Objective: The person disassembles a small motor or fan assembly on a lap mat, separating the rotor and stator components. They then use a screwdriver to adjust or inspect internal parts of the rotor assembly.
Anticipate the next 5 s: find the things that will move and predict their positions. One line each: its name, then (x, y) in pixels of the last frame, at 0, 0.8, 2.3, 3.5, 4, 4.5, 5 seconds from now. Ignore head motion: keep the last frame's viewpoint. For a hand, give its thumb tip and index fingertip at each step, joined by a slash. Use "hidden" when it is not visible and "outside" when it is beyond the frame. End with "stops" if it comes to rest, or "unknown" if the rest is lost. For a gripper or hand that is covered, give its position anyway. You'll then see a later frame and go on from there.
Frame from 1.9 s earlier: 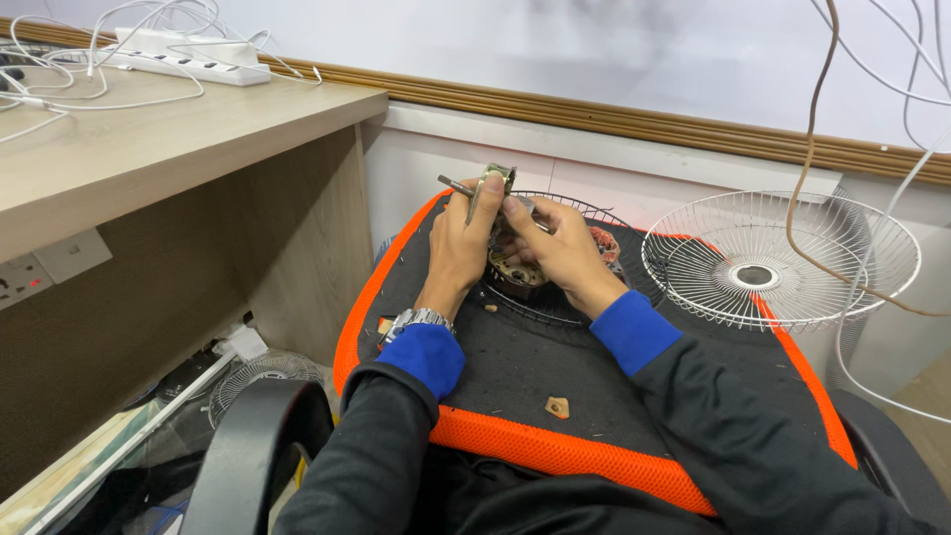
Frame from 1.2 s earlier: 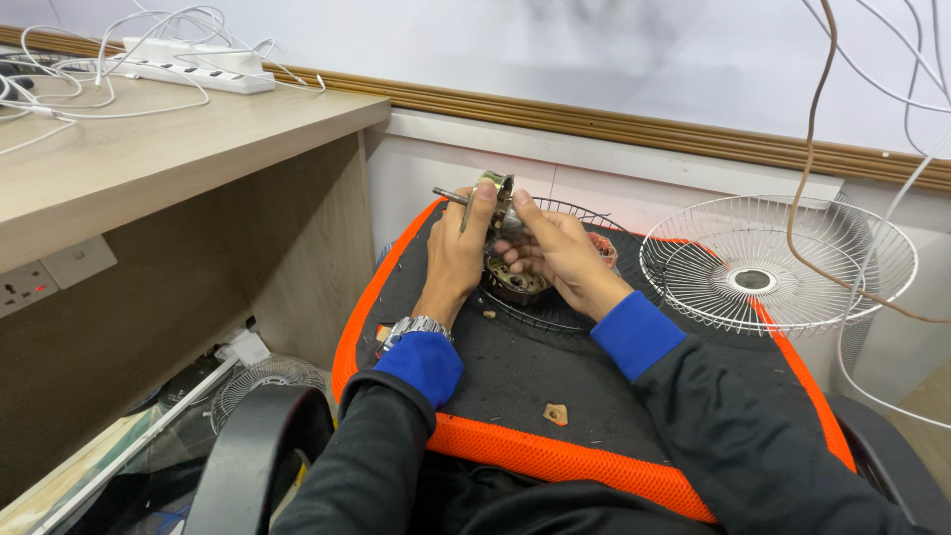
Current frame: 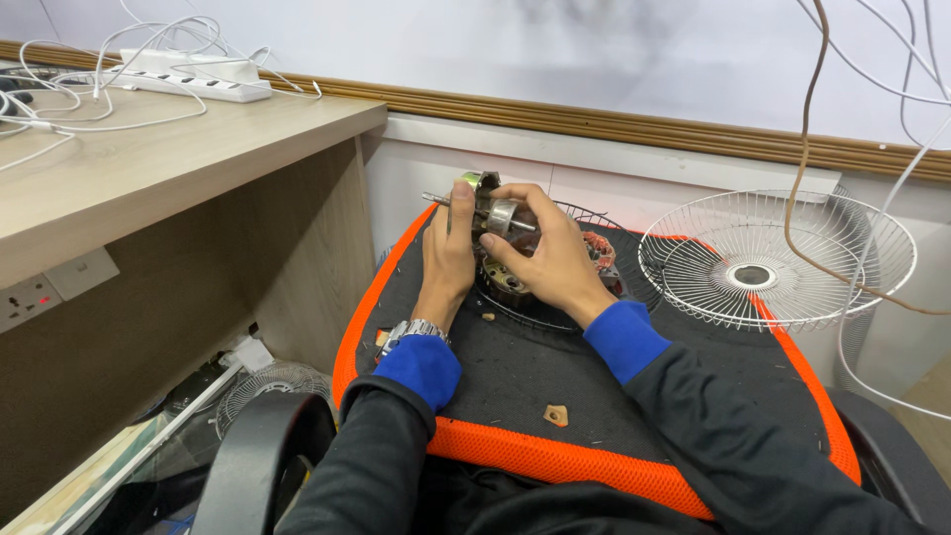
left hand: (458, 185)/(478, 199) (447, 184)/(488, 209) (451, 185)/(482, 201) (463, 183)/(482, 205) (437, 183)/(489, 196) (448, 188)/(486, 221) (434, 179)/(491, 198)
right hand: (483, 241)/(497, 200) (508, 243)/(498, 196) (490, 234)/(500, 200) (505, 199)/(501, 237) (482, 239)/(491, 194) (485, 225)/(498, 215) (480, 234)/(510, 184)

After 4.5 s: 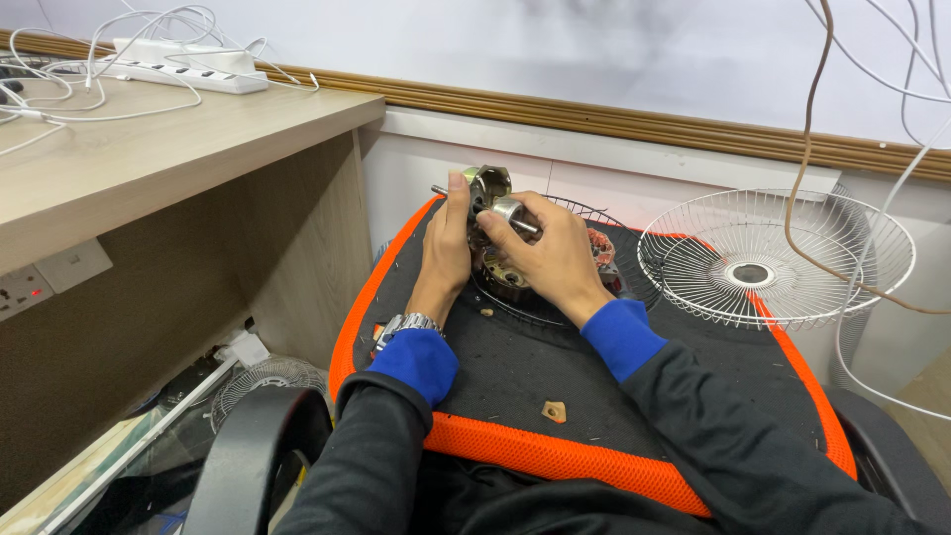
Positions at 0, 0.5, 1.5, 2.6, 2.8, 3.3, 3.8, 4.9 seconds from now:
left hand: (448, 183)/(486, 216) (433, 174)/(490, 193) (473, 187)/(482, 194) (522, 207)/(476, 187) (517, 208)/(485, 193) (485, 192)/(488, 205) (475, 184)/(486, 207) (467, 182)/(485, 203)
right hand: (484, 221)/(497, 211) (479, 230)/(510, 179) (514, 199)/(498, 236) (503, 229)/(518, 201) (522, 205)/(512, 201) (491, 231)/(503, 197) (521, 193)/(496, 233) (498, 225)/(504, 201)

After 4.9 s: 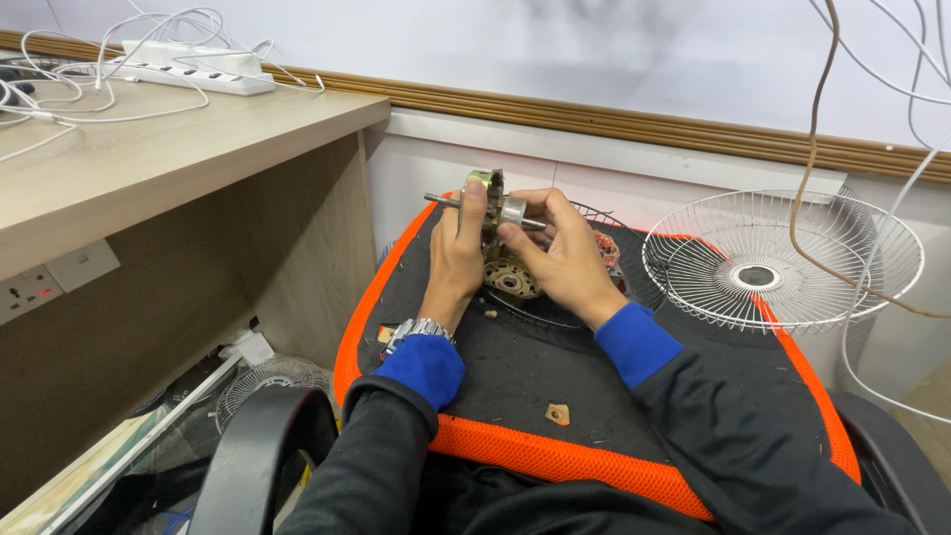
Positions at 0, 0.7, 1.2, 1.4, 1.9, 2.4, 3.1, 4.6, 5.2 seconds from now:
rotor and shaft with brass end cover: (495, 207) (499, 212) (480, 207) (479, 207) (490, 211) (493, 209) (485, 206) (489, 210) (519, 192)
left hand: (471, 186)/(488, 207) (482, 192)/(495, 217) (429, 182)/(488, 199) (434, 179)/(490, 205) (450, 181)/(498, 200) (462, 184)/(488, 225) (439, 179)/(496, 199) (444, 182)/(493, 211) (523, 210)/(501, 193)
right hand: (501, 229)/(508, 204) (510, 215)/(494, 237) (487, 242)/(511, 189) (515, 211)/(503, 233) (488, 246)/(496, 197) (519, 206)/(499, 256) (488, 234)/(509, 229) (490, 245)/(501, 192) (520, 215)/(517, 209)

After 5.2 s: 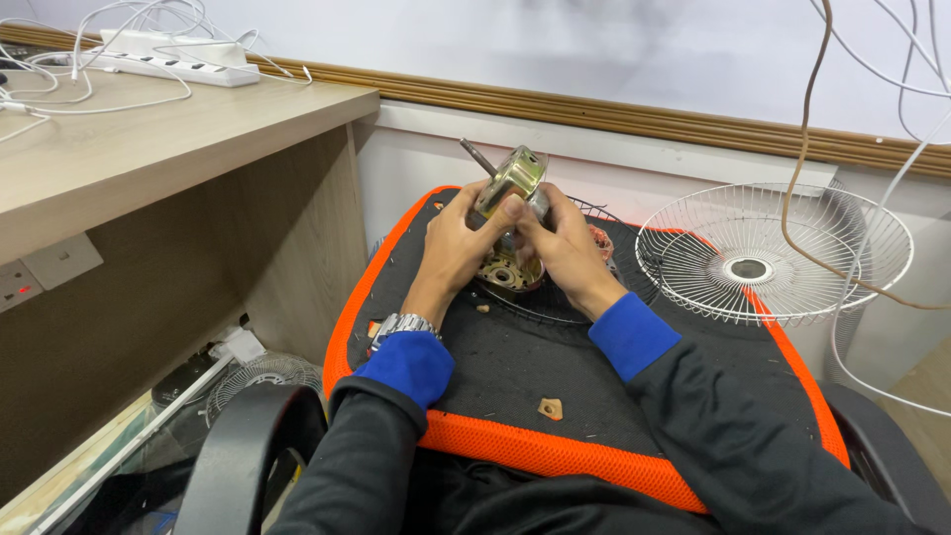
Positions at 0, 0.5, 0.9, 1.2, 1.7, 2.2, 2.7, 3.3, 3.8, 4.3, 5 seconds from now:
rotor and shaft with brass end cover: (514, 184) (519, 193) (509, 194) (508, 199) (506, 197) (502, 204) (500, 202) (501, 209) stops
left hand: (518, 203)/(496, 186) (533, 213)/(517, 193) (520, 198)/(492, 206) (513, 197)/(489, 212) (507, 190)/(489, 213) (495, 185)/(492, 225) (482, 179)/(494, 214) (485, 188)/(499, 223) (481, 188)/(496, 208) (484, 189)/(498, 207) (484, 192)/(499, 228)
right hand: (515, 208)/(512, 202) (549, 197)/(524, 224) (519, 202)/(516, 212) (508, 229)/(526, 206) (506, 213)/(505, 219) (517, 194)/(508, 231) (497, 233)/(513, 204) (518, 204)/(502, 247) (494, 221)/(508, 239) (493, 225)/(505, 250) (524, 206)/(509, 253)

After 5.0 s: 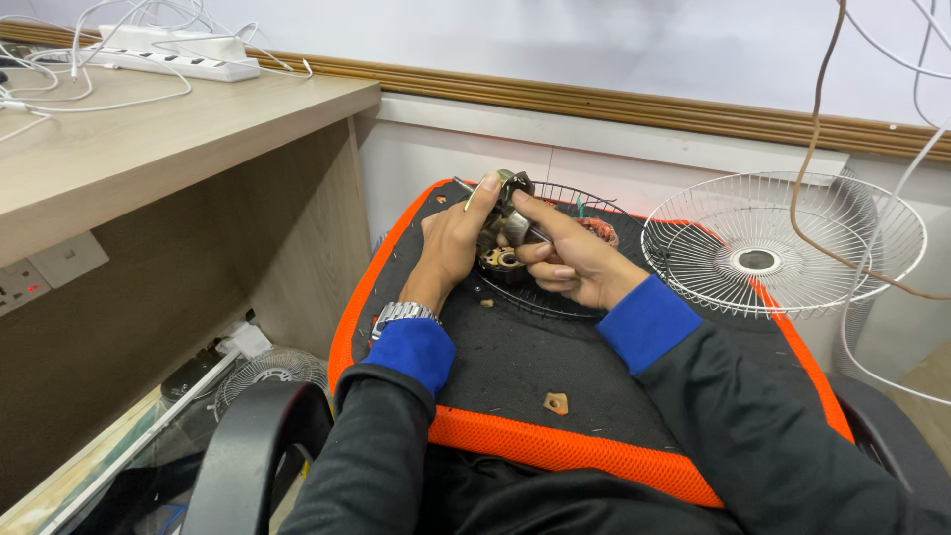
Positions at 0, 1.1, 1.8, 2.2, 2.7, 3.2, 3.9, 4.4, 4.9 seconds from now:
rotor and shaft with brass end cover: (507, 207) (515, 190) (535, 188) (520, 180) (540, 185) (503, 175) (477, 163) (491, 189) (496, 192)
stator with copper windings: (599, 233) (599, 233) (599, 233) (599, 233) (599, 233) (599, 233) (599, 233) (588, 241) (595, 180)
left hand: (485, 184)/(500, 220) (501, 156)/(503, 182) (532, 150)/(538, 184) (545, 174)/(513, 176) (565, 180)/(533, 182) (483, 137)/(507, 203) (494, 132)/(466, 191) (508, 161)/(474, 203) (505, 160)/(481, 208)
right hand: (525, 198)/(511, 246) (504, 220)/(532, 194) (561, 178)/(528, 234) (524, 207)/(526, 197) (572, 171)/(546, 225) (505, 184)/(520, 175) (542, 191)/(553, 177) (581, 282)/(566, 216) (599, 171)/(588, 172)

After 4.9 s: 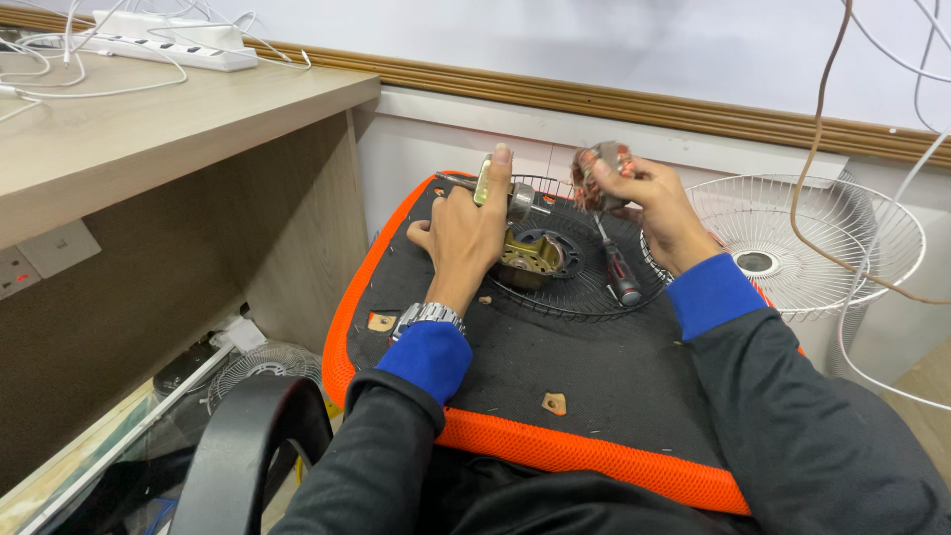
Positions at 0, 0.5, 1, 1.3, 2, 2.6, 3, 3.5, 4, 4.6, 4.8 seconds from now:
rotor and shaft with brass end cover: (496, 189) (494, 169) (515, 164) (507, 174) (508, 176) (498, 176) (494, 170) (496, 174) (525, 154) (519, 167) (522, 173)
stator with copper windings: (600, 177) (571, 184) (579, 181) (563, 192) (559, 195) (549, 192) (547, 183) (539, 200) (555, 185) stops
left hand: (506, 156)/(480, 204) (493, 132)/(489, 199) (536, 138)/(523, 184) (522, 146)/(509, 179) (522, 147)/(520, 183) (505, 144)/(505, 209) (489, 145)/(506, 212) (506, 145)/(499, 161) (577, 230)/(510, 152) (547, 175)/(506, 169) (542, 164)/(513, 186)
right hand: (601, 169)/(589, 170) (582, 166)/(557, 173) (567, 179)/(561, 165) (553, 190)/(548, 168) (549, 197)/(543, 172) (557, 186)/(541, 174) (550, 192)/(551, 152) (535, 210)/(536, 175) (579, 164)/(555, 181) (592, 159)/(548, 175) (594, 158)/(547, 183)

